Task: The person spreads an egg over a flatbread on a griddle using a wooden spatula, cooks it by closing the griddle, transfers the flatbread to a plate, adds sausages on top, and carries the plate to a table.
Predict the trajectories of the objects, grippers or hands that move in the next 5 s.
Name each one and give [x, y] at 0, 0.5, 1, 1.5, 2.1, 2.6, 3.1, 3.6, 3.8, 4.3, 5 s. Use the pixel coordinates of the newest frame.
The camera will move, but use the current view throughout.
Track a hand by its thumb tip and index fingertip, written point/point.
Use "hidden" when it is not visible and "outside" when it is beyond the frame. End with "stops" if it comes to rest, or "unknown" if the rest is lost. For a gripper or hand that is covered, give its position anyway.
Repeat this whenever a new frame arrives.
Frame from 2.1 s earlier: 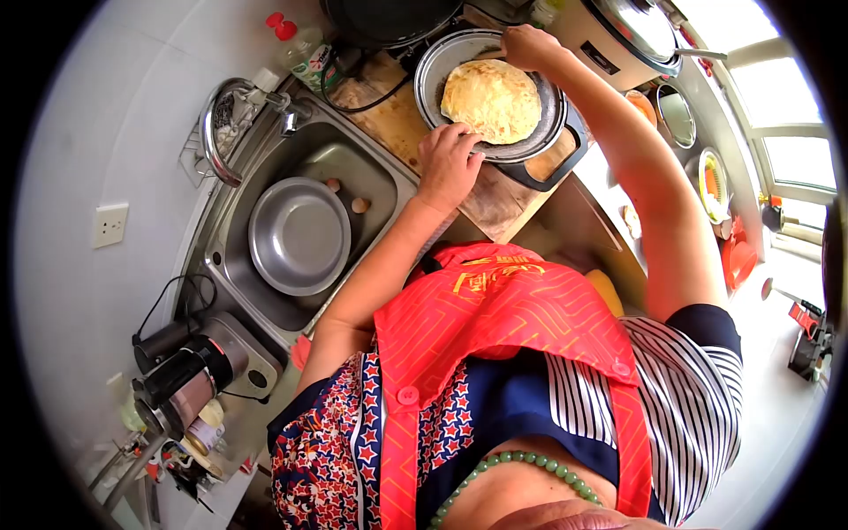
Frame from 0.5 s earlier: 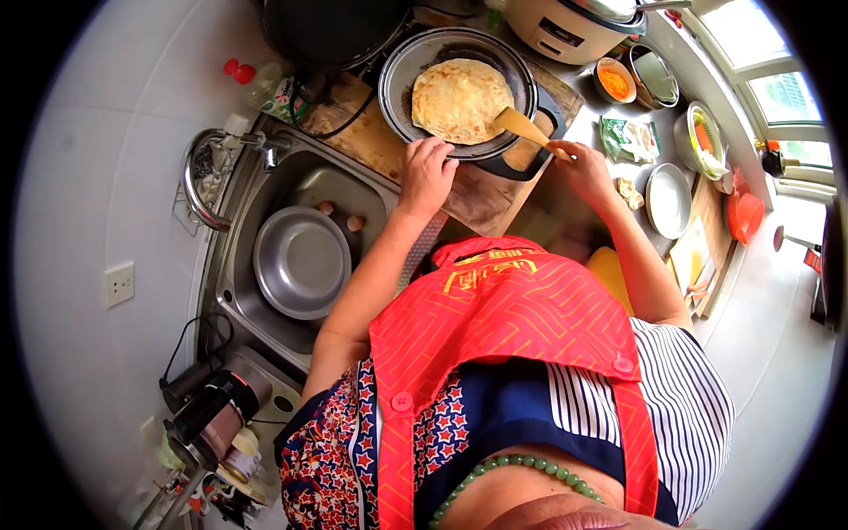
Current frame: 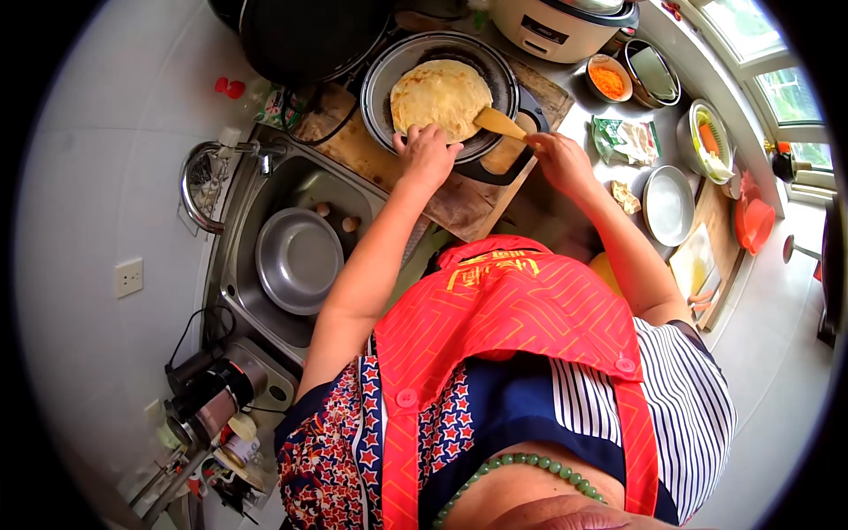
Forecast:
wooden spatula: [509, 129] [506, 127] [504, 111] [491, 132] [489, 128] [501, 123] [492, 130] [466, 163] [426, 157] [374, 101] [463, 90]
left hand: [457, 145]/[444, 135] [426, 122]/[416, 113] [428, 122]/[415, 115] [425, 121]/[415, 112] [432, 125]/[423, 114] [450, 134]/[439, 122] [473, 170]/[469, 157] [448, 190]/[444, 181] [423, 193]/[418, 184] [383, 204]/[380, 196] [376, 202]/[371, 194]
right hand: [540, 150]/[531, 136] [535, 152]/[525, 138] [533, 140]/[523, 125] [521, 157]/[511, 142] [519, 154]/[509, 138] [530, 150]/[522, 135] [522, 159]/[514, 142] [499, 179]/[486, 173] [447, 180]/[451, 178] [383, 128]/[388, 127] [477, 110]/[474, 98]

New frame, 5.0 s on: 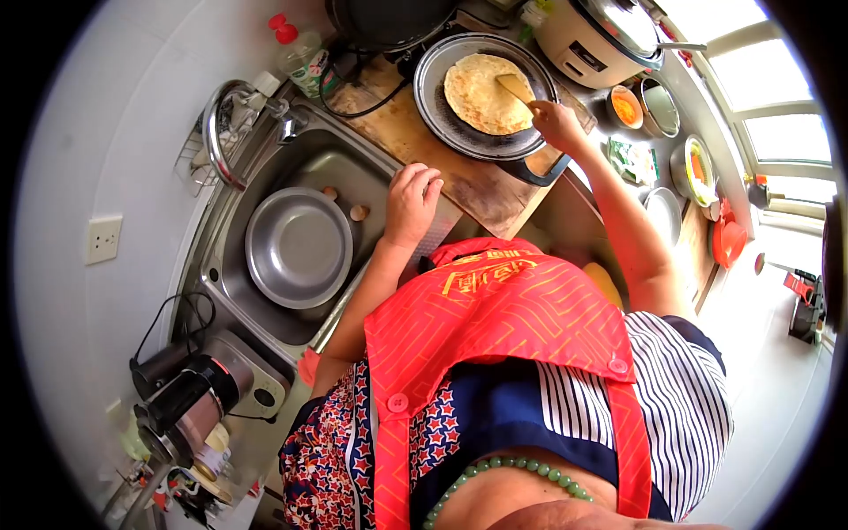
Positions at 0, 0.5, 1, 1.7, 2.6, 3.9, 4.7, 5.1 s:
round egg flatbread: [489, 94] [489, 94] [494, 91] [484, 77] [515, 100] [522, 100] stops
wooden spatula: [523, 94] [562, 156] [546, 134] [539, 117] [572, 125] [549, 124] stops
right hand: [535, 115]/[531, 103] [581, 178]/[573, 167] [558, 161]/[554, 146] [546, 126]/[537, 116] [592, 149]/[583, 138] [565, 152]/[554, 139] [565, 157]/[554, 145] [565, 158]/[554, 146]

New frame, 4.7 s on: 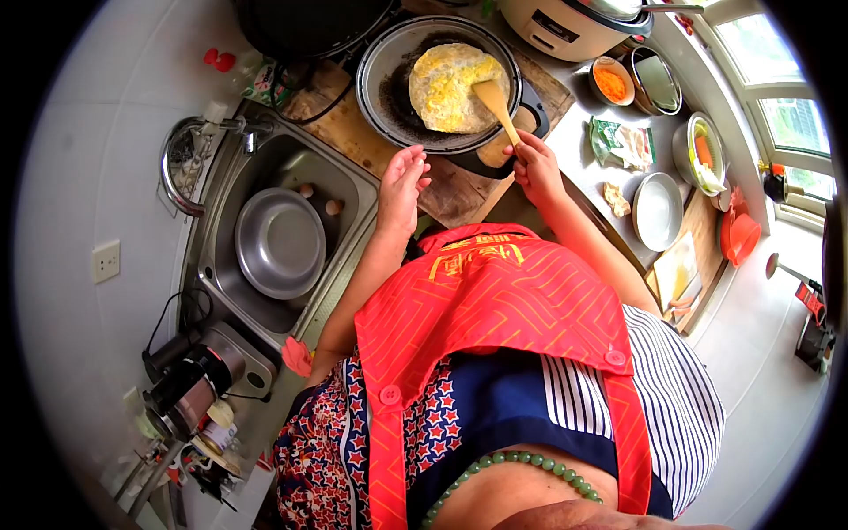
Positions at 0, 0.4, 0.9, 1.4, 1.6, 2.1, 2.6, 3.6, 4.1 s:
round egg flatbread: [458, 87] [458, 87] [458, 87] [458, 87] [458, 87] [451, 72] [449, 87] [699, 224] [688, 232]
wooden spatula: [501, 111] [499, 113] [505, 111] [480, 168] [467, 167] [456, 123] [466, 136] [691, 262] [679, 272]
left hand: [419, 160]/[421, 149] [422, 160]/[424, 149] [425, 160]/[427, 150] [413, 157]/[415, 146] [411, 156]/[413, 145] [384, 166]/[387, 154] [389, 149]/[396, 139] [669, 189]/[664, 184] [646, 227]/[637, 217]
right hand: [519, 146]/[510, 132] [519, 147]/[509, 133] [523, 144]/[513, 130] [512, 196]/[497, 181] [490, 196]/[482, 188] [471, 129]/[466, 119] [489, 141]/[483, 130] [672, 264]/[671, 253] [655, 277]/[652, 267]

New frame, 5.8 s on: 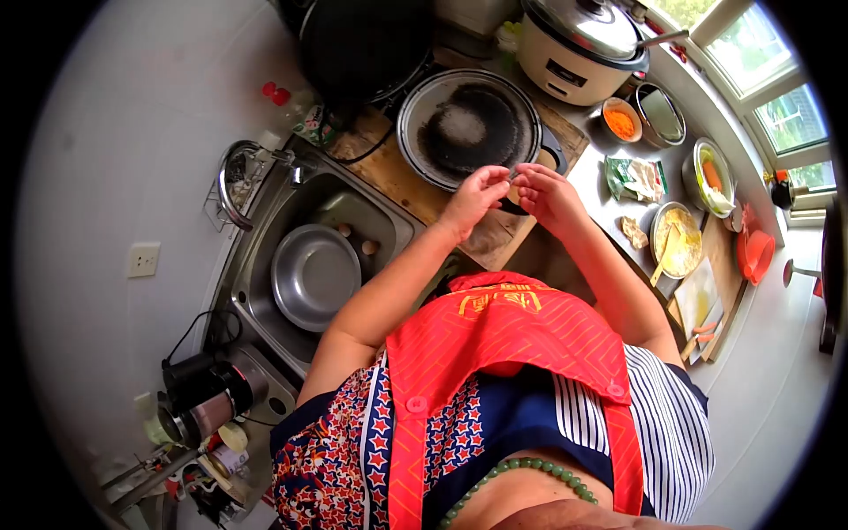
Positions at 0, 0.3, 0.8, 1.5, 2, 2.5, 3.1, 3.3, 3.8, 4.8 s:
black electric griddle lid: [364, 44] [364, 44] [397, 61] [445, 90] [461, 118] [467, 127] stops
left hand: [505, 183]/[509, 173] [399, 118]/[397, 99] unknown
right hand: [529, 172]/[519, 167] [401, 104]/[397, 103] unknown

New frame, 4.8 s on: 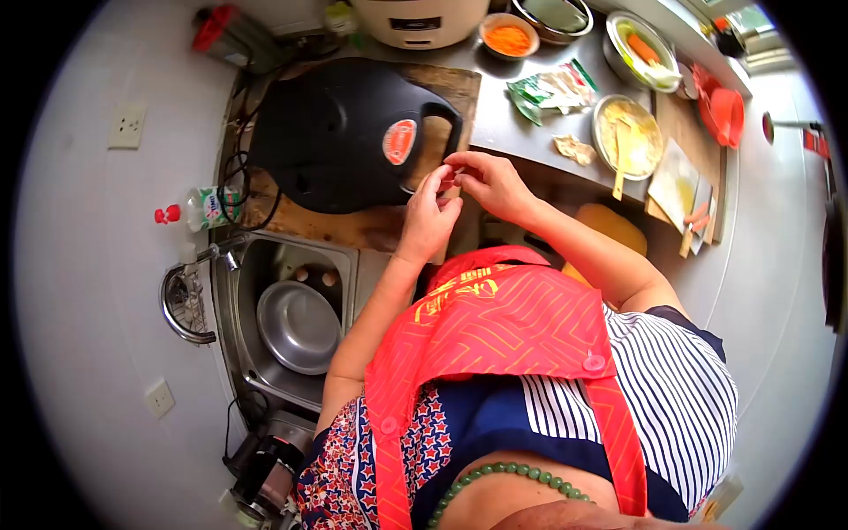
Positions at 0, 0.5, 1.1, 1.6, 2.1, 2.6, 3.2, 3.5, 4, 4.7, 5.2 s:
wooden spatula: [621, 159] [621, 159] [621, 159] [621, 159] [621, 159] [621, 159] [621, 159] [621, 159] [621, 159] [658, 187] [658, 197]
pink sausage half: [697, 215] [697, 215] [697, 215] [697, 215] [703, 212] [705, 211] [678, 151] [650, 141] stops
pink sausage half: [702, 223] [702, 223] [702, 223] [702, 223] [708, 222] [709, 219] [685, 154] [660, 139] stops
left hand: [457, 198]/[450, 167] [542, 223]/[539, 192] [550, 227]/[567, 207] [648, 240]/[659, 229] [687, 222]/[688, 211] [698, 223]/[694, 216] [681, 172]/[678, 158] [650, 164]/[639, 142] [613, 171]/[609, 162] [616, 150]/[614, 146] [621, 149]/[615, 147]
right hand: [458, 177]/[450, 161] [547, 204]/[540, 190] [567, 222]/[570, 200] [648, 230]/[656, 215] [702, 234]/[705, 233] [701, 221]/[708, 225] [688, 168]/[684, 156] [660, 151]/[663, 143] [635, 179]/[632, 182] [669, 223]/[663, 219] [667, 230]/[661, 228]

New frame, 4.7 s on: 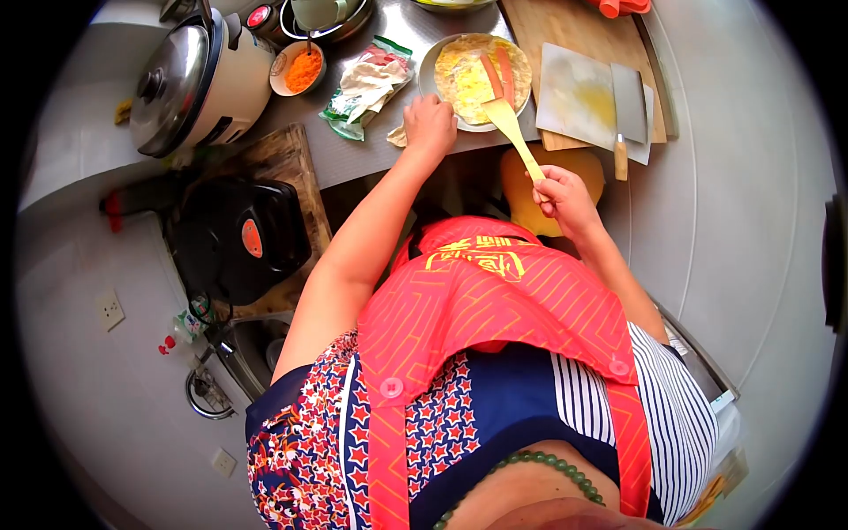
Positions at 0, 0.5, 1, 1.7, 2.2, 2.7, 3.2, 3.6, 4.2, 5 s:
round egg flatbread: [482, 77] [483, 78] [484, 77] [488, 77] [483, 72] [481, 72] [443, 146] [324, 329] [308, 439] [379, 498]
wooden spatula: [514, 136] [515, 151] [514, 162] [485, 149] [498, 130] [495, 127] [495, 199] [393, 341] [329, 423] [373, 474]
round metal plate: [473, 82] [474, 82] [475, 81] [475, 81] [476, 81] [473, 80] [442, 150] [337, 317] [318, 429] [386, 488]
pink sausage half: [493, 78] [493, 78] [493, 78] [493, 78] [493, 78] [496, 75] [461, 138] [331, 319] [303, 432] [374, 493]
pink sausage half: [506, 76] [506, 76] [506, 76] [506, 76] [506, 76] [506, 67] [470, 124] [323, 311] [294, 432] [369, 495]
left hand: [451, 118]/[449, 114] [459, 111]/[456, 110] [462, 108]/[461, 107] [471, 92]/[460, 70] [454, 110]/[433, 90] [439, 135]/[417, 118] [408, 226]/[395, 205] [330, 363]/[325, 341] [336, 451]/[334, 442] [404, 494]/[406, 487]
right hand: [535, 180]/[528, 177] [534, 191]/[528, 191] [535, 197]/[528, 198] [486, 178]/[486, 180] [513, 123]/[504, 128] [506, 113]/[505, 108] [499, 175]/[495, 164] [385, 313]/[376, 301] [315, 416]/[313, 408] [367, 478]/[368, 473]

